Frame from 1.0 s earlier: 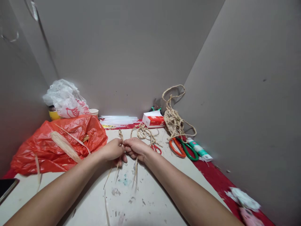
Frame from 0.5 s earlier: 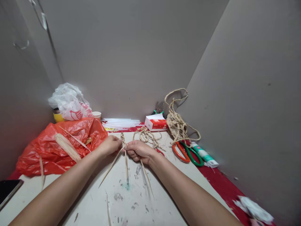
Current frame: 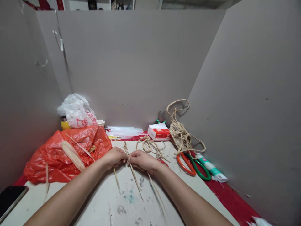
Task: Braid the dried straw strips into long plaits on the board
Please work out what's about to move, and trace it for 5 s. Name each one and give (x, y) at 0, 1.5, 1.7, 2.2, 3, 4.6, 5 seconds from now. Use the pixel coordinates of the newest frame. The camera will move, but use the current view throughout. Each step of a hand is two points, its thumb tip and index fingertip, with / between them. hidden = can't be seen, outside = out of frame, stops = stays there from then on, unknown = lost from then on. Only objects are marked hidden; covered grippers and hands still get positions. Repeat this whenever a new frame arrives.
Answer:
wide dried straw husk: (73, 155) (73, 155) (73, 155) (73, 155) (73, 155) (77, 162) (78, 155)
right hand: (128, 162)/(130, 164) (127, 154)/(129, 161) (127, 155)/(131, 163) (129, 159)/(128, 163) (131, 159)/(134, 159) (74, 152)/(76, 152) (74, 142)/(74, 143)

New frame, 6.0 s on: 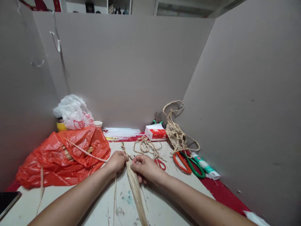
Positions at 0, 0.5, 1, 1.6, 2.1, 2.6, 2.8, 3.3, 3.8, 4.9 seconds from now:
wide dried straw husk: (136, 190) (132, 189) (142, 182) (148, 171) (149, 168) (72, 160) stops
narrow torn straw strip: hidden hidden (138, 165) hidden hidden (128, 150) (157, 162) (138, 170) (138, 166) (155, 186)
right hand: (131, 166)/(132, 167) (128, 165)/(130, 167) (137, 153)/(140, 158) (192, 121)/(191, 123) (138, 169)/(145, 172) (105, 130)/(106, 136) (134, 144)/(137, 147) (131, 159)/(135, 161) (132, 158)/(135, 160) (133, 163)/(133, 168)

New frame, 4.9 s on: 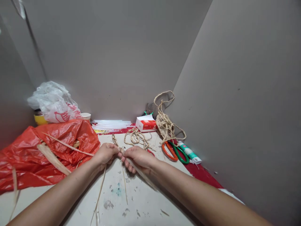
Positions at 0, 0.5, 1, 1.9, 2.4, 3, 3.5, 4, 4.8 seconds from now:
narrow torn straw strip: (143, 176) (131, 184) (103, 177) hidden hidden hidden hidden hidden hidden
left hand: (122, 148)/(119, 153) (122, 150)/(119, 153) (118, 150)/(117, 150) (119, 149)/(119, 145) (121, 154)/(121, 140) (119, 148)/(118, 145) (118, 153)/(119, 152) (120, 154)/(117, 157) (120, 154)/(115, 158)
right hand: (122, 156)/(122, 161) (117, 158)/(114, 164) (116, 146)/(117, 152) (116, 148)/(118, 154) (117, 147)/(122, 150) (118, 152)/(119, 153) (118, 154)/(120, 155) (117, 155)/(120, 160) (123, 157)/(125, 161)

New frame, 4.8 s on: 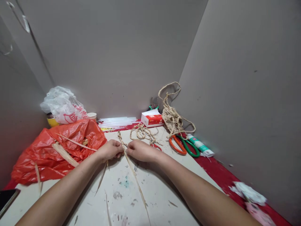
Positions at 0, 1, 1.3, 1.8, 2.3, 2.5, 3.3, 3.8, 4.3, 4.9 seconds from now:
left hand: (126, 149)/(122, 153) (127, 144)/(123, 147) (127, 145)/(124, 148) (126, 144)/(125, 147) (124, 148)/(125, 152) (126, 152)/(127, 154) (123, 147)/(122, 152) (125, 150)/(124, 155) (124, 150)/(121, 153) (125, 148)/(118, 149)
right hand: (129, 152)/(132, 156) (126, 139)/(128, 146) (121, 144)/(122, 151) (123, 144)/(127, 149) (124, 148)/(124, 151) (123, 149)/(124, 151) (124, 150)/(124, 152) (126, 153)/(127, 157) (126, 157)/(128, 162) (124, 139)/(126, 146)

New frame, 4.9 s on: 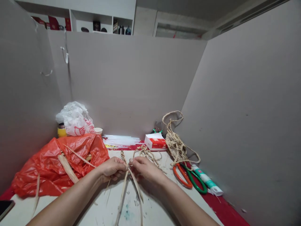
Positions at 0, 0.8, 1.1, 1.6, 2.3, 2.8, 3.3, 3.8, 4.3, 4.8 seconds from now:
thin straw strip: (80, 157) (80, 157) (80, 157) (98, 166) (96, 184) (92, 200) (122, 180) (99, 201) (100, 206) (100, 208)
left hand: (130, 169)/(122, 169) (131, 173)/(127, 175) (128, 174)/(129, 180) (107, 156)/(108, 160) (110, 170)/(115, 168) (116, 180)/(118, 182) (119, 181)/(120, 183) (123, 175)/(120, 177) (129, 179)/(127, 173) (129, 178)/(127, 173)
right hand: (129, 159)/(131, 167) (129, 171)/(134, 175) (128, 171)/(130, 180) (131, 174)/(131, 179) stops

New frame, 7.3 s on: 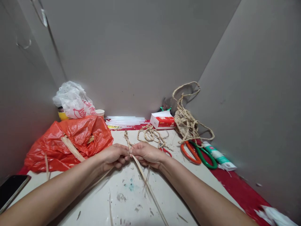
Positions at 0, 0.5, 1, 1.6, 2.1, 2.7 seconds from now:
left hand: (132, 157)/(133, 155) (131, 150)/(127, 156) (130, 149)/(126, 155) (130, 150)/(127, 156) (129, 153)/(125, 158) (130, 150)/(125, 155)

